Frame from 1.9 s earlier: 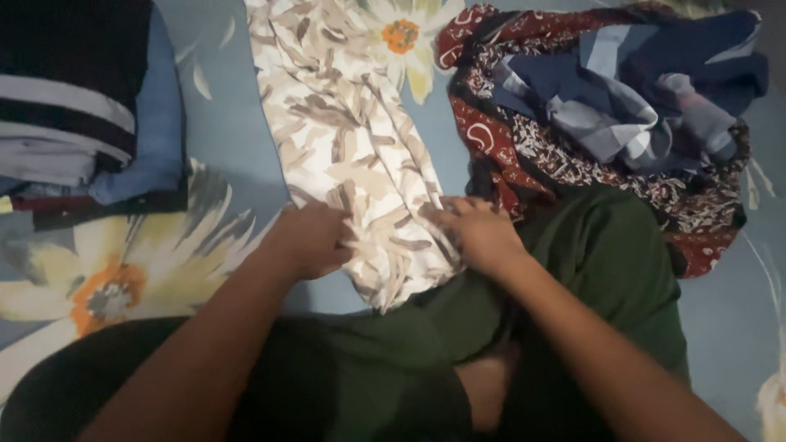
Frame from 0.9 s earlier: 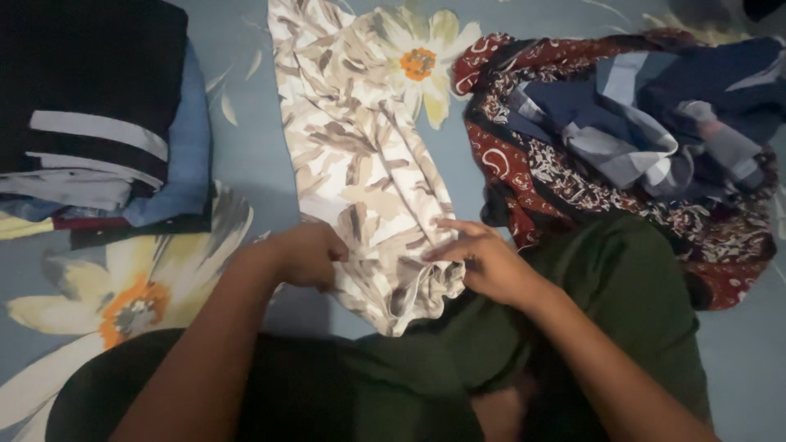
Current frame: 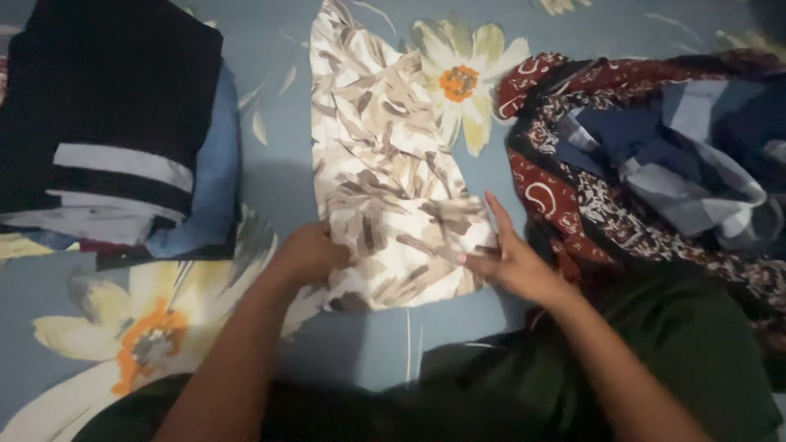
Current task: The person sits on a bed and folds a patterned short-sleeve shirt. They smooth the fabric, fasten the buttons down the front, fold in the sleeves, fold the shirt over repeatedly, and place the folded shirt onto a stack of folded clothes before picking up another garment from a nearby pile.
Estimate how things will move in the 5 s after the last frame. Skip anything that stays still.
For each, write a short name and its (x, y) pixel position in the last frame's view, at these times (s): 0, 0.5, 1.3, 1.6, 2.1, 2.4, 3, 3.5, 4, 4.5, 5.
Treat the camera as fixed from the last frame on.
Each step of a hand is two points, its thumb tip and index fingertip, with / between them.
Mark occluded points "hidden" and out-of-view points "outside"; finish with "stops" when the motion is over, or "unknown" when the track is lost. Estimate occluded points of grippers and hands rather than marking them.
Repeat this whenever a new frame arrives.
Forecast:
left hand: (348, 257)/(346, 249) (342, 248)/(337, 238) (331, 233)/(340, 211) (326, 229)/(328, 212) (334, 235)/(328, 219) (334, 233)/(329, 217) (332, 236)/(330, 219) (328, 226)/(329, 213) (333, 232)/(323, 213) (350, 262)/(337, 209) (359, 287)/(357, 230)
right hand: (463, 258)/(489, 187) (465, 257)/(467, 196) (469, 261)/(467, 200) (468, 254)/(465, 199) (463, 254)/(457, 203) (465, 253)/(458, 203) (466, 255)/(458, 204) (473, 258)/(465, 204) (472, 258)/(464, 205) (463, 280)/(444, 236) (476, 304)/(453, 262)

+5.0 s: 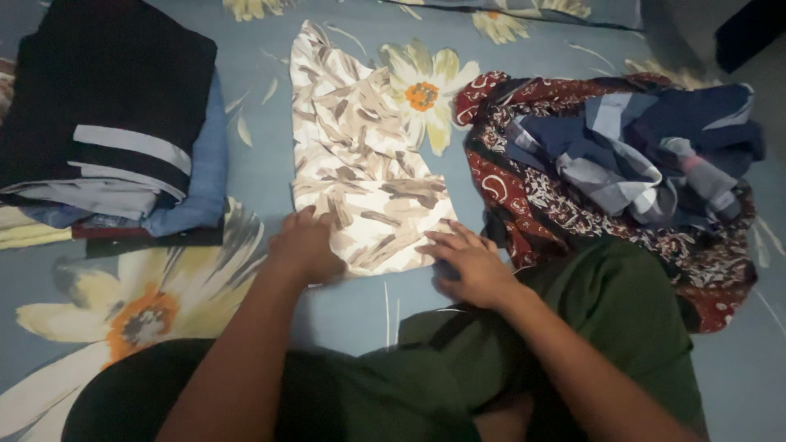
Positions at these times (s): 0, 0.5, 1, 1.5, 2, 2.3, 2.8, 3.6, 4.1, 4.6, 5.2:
white and beige patterned shirt: (364, 172) (365, 175) (360, 175) (362, 174) (355, 173) (352, 174) (349, 176) (350, 177) (348, 170) (343, 167) (350, 178)
left hand: (336, 269)/(335, 220) (333, 275)/(333, 216) (343, 279)/(335, 217) (346, 281)/(341, 218) (342, 289)/(336, 221) (339, 288)/(333, 222) (334, 288)/(329, 228) (315, 291)/(330, 267) (315, 269)/(309, 261) (300, 263)/(305, 255) (303, 270)/(305, 262)
right hand: (440, 287)/(421, 250) (439, 286)/(422, 252) (440, 282)/(415, 244) (442, 269)/(415, 234) (433, 269)/(406, 237) (436, 274)/(413, 240) (440, 271)/(415, 240) (422, 298)/(397, 253) (429, 264)/(422, 250) (438, 255)/(429, 245) (436, 262)/(429, 252)

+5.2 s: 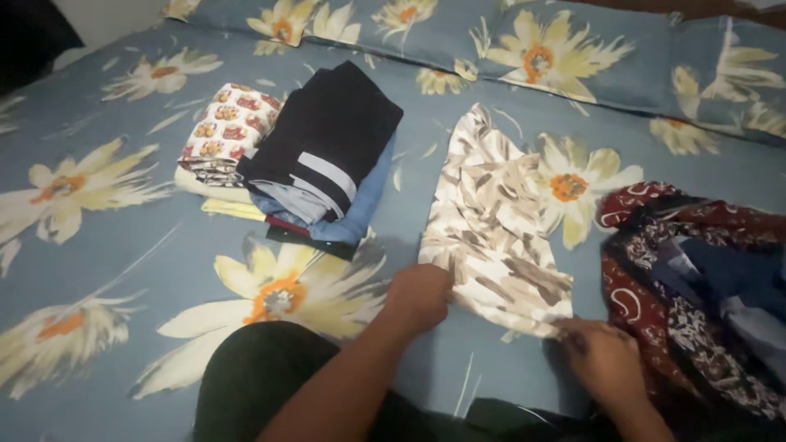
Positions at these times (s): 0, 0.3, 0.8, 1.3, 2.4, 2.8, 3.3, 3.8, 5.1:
left hand: (430, 301)/(433, 295) (433, 300)/(429, 294) (438, 282)/(437, 275) (433, 284)/(446, 274) (433, 283)/(433, 276) (429, 292)/(433, 288) (413, 311)/(411, 302) (439, 248)/(432, 244) (424, 235)/(423, 228)
right hand: (559, 338)/(553, 325) (551, 334)/(545, 320) (565, 325)/(557, 309) (562, 326)/(553, 310) (562, 332)/(552, 313) (564, 338)/(553, 320) (566, 342)/(561, 330) (558, 305)/(579, 271) (539, 262)/(584, 229)

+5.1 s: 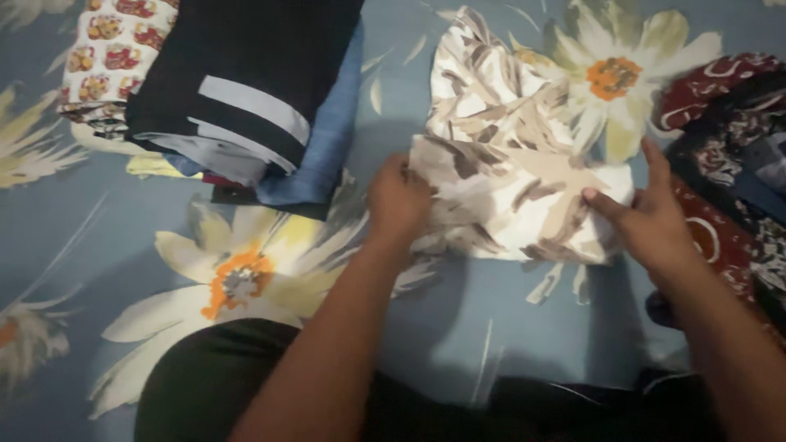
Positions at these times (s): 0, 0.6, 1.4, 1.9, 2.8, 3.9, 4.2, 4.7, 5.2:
left hand: (420, 177)/(418, 165) (434, 189)/(406, 160) stops
right hand: (582, 193)/(647, 137) (593, 231)/(627, 161) (568, 273)/(562, 209) (561, 270)/(557, 205) (558, 274)/(552, 215) (554, 278)/(552, 224) (556, 279)/(556, 224) (560, 278)/(558, 224) (577, 246)/(606, 186)

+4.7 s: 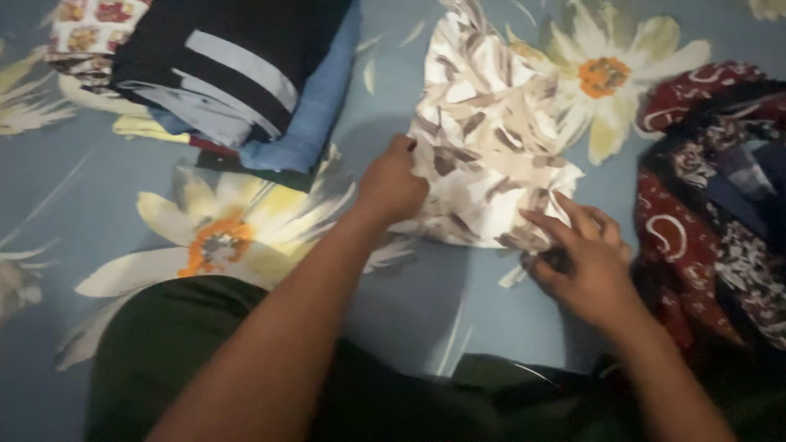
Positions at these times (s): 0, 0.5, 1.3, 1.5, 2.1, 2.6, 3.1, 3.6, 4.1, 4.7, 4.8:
left hand: (413, 179)/(409, 142) (415, 180)/(393, 144) (415, 174)/(398, 158) (417, 182)/(387, 152) (434, 222)/(451, 162) (423, 234)/(449, 175) (424, 235)/(449, 178) (434, 234)/(451, 177) (436, 236)/(460, 180) (435, 233)/(457, 178) (435, 228)/(455, 178)
right hand: (526, 269)/(529, 218) (544, 239)/(578, 184) (574, 211)/(629, 158) (565, 233)/(618, 172) (536, 279)/(529, 229) (530, 278)/(521, 222) (526, 280)/(519, 221) (532, 282)/(522, 225) (544, 281)/(528, 229) (538, 273)/(526, 223) (536, 270)/(530, 220)

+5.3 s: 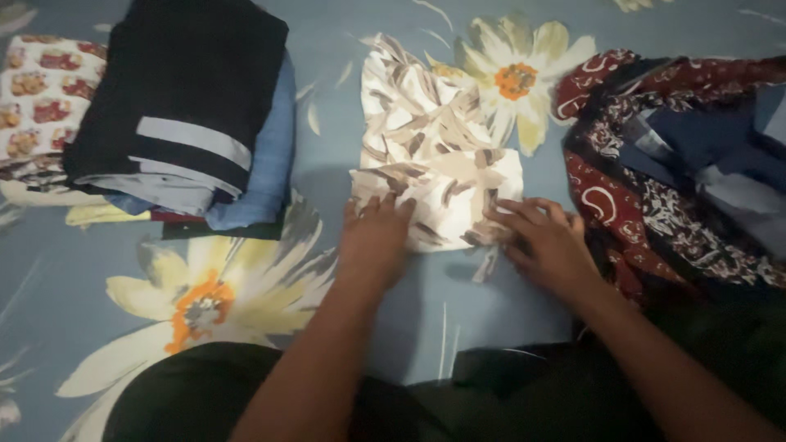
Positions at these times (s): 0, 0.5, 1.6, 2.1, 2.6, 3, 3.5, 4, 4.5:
white and beige patterned shirt: (432, 156) (436, 152) (436, 152) (436, 156) (447, 167) (449, 190) (451, 187) (470, 205) (460, 215)
left hand: (394, 237)/(410, 199) (391, 239)/(411, 198) (394, 237)/(410, 199) (401, 225)/(410, 198) (406, 235)/(408, 207) (391, 245)/(403, 229) (399, 237)/(399, 224) (401, 226)/(405, 225) (384, 184)/(391, 184)
right hand: (507, 253)/(491, 214) (508, 251)/(492, 212) (507, 249)/(490, 212) (512, 238)/(498, 216) (542, 234)/(529, 216) (551, 243)/(541, 230) (543, 235)/(543, 225) (594, 204)/(603, 198) (541, 192)/(571, 153)

